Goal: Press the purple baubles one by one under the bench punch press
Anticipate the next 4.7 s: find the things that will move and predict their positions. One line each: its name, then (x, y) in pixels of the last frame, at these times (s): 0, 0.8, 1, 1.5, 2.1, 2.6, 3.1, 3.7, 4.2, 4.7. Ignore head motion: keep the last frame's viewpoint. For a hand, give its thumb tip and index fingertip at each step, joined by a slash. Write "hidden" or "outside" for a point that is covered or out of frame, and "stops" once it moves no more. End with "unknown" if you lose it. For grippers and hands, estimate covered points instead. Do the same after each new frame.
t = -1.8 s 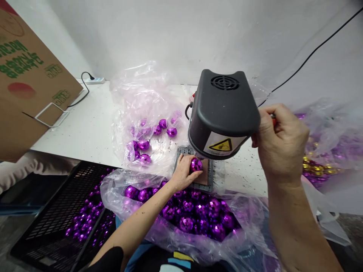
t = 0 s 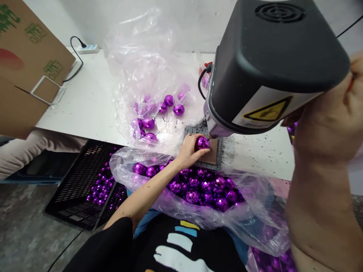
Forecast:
red-handled press lever: hidden hidden (327, 77) (323, 83) (322, 89) (320, 88) (317, 87) (320, 88) (318, 93) (275, 164)
purple faceted bauble: (179, 110) (179, 110) (179, 110) (179, 110) (177, 108) (183, 124) (195, 141) (203, 144) stops
left hand: (207, 148)/(202, 136) (199, 178)/(203, 169) (202, 177)/(211, 166) (208, 180)/(207, 171) (179, 118)/(183, 113) (183, 114)/(189, 119) (198, 140)/(196, 136) (207, 150)/(205, 136) (208, 151)/(205, 138) (208, 151)/(207, 139)

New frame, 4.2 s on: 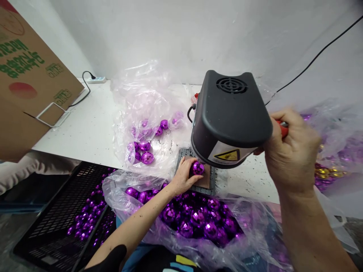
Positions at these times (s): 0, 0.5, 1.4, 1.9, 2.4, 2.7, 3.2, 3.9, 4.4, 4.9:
red-handled press lever: (283, 129) (260, 188) hidden hidden (284, 126) (284, 129) (284, 127) stops
purple faceted bauble: (147, 158) (147, 158) (147, 158) (147, 158) (150, 157) (151, 156) (177, 175) (190, 166) (197, 167) (192, 162)
left hand: (202, 175)/(199, 161) (202, 175)/(200, 162) (202, 176)/(201, 165) (203, 177)/(199, 161) (160, 166)/(167, 159) (151, 157)/(156, 152) (179, 176)/(181, 169) (194, 170)/(192, 160) (201, 174)/(198, 160) (194, 166)/(194, 159)
right hand: (261, 118)/(257, 129) (240, 180)/(244, 175) unknown

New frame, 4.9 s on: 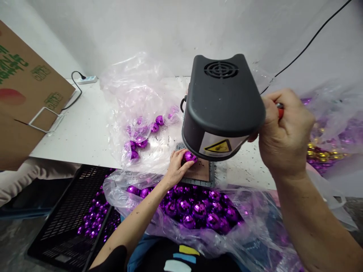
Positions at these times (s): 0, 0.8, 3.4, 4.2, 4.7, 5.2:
red-handled press lever: (280, 111) (280, 121) hidden (279, 113) stops
purple faceted bauble: (190, 156) (195, 163) hidden hidden hidden hidden
purple faceted bauble: (142, 142) (142, 142) (142, 144) (177, 161) (190, 160) (196, 163)
left hand: (192, 160)/(192, 153) (201, 169)/(197, 156) (144, 148)/(145, 141) (179, 162)/(180, 156) (195, 163)/(192, 155) (201, 169)/(196, 156)
right hand: (263, 98)/(253, 113) (258, 115)/(255, 120) unknown

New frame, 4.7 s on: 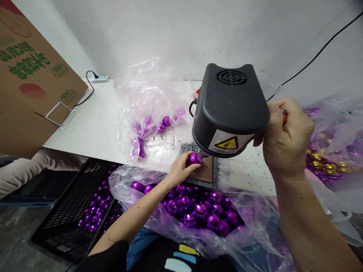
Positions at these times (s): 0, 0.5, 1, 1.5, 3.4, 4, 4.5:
red-handled press lever: (284, 117) (284, 116) (264, 173) (250, 185) (283, 116) stops
purple faceted bauble: (166, 121) (166, 121) (166, 121) (166, 121) (171, 122) (178, 158) (191, 159)
left hand: (199, 163)/(196, 155) (205, 169)/(201, 156) (203, 169)/(202, 158) (204, 169)/(202, 156) (172, 126)/(174, 121) (183, 159)/(183, 152) (197, 163)/(194, 153)
right hand: (270, 102)/(261, 119) (268, 102)/(261, 118) (245, 164)/(248, 161) (235, 177)/(233, 174) (258, 104)/(257, 117) (261, 105)/(257, 119) (265, 104)/(259, 119)

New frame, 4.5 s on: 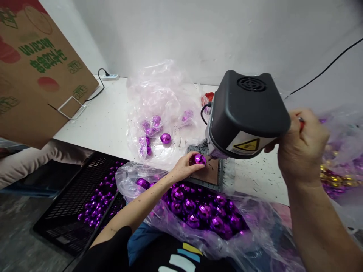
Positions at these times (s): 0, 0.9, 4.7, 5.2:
purple faceted bauble: (199, 159) (208, 163) hidden hidden
left hand: (204, 164)/(201, 154) (211, 171)/(209, 157) (178, 136)/(181, 136) unknown

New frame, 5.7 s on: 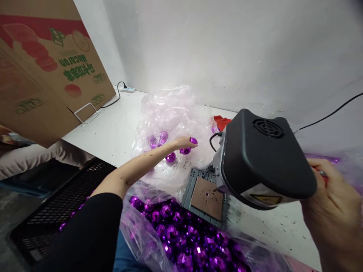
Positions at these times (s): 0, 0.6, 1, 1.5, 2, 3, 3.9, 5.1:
red-handled press lever: (324, 178) (322, 180) (325, 180) (326, 180) (325, 179) (275, 240) (324, 199) (326, 179)
purple faceted bauble: hidden (181, 166) (197, 187) (209, 191) (212, 194) (212, 192) (211, 196) hidden
purple faceted bauble: hidden (170, 155) (170, 155) (170, 155) (170, 155) (170, 155) (170, 155) (198, 186)
right hand: (295, 163)/(287, 167) (297, 162)/(286, 168) (303, 164)/(288, 168) (307, 165)/(291, 169) (302, 166)/(290, 170) (257, 225)/(255, 222) (307, 194)/(291, 186) (309, 165)/(294, 171)

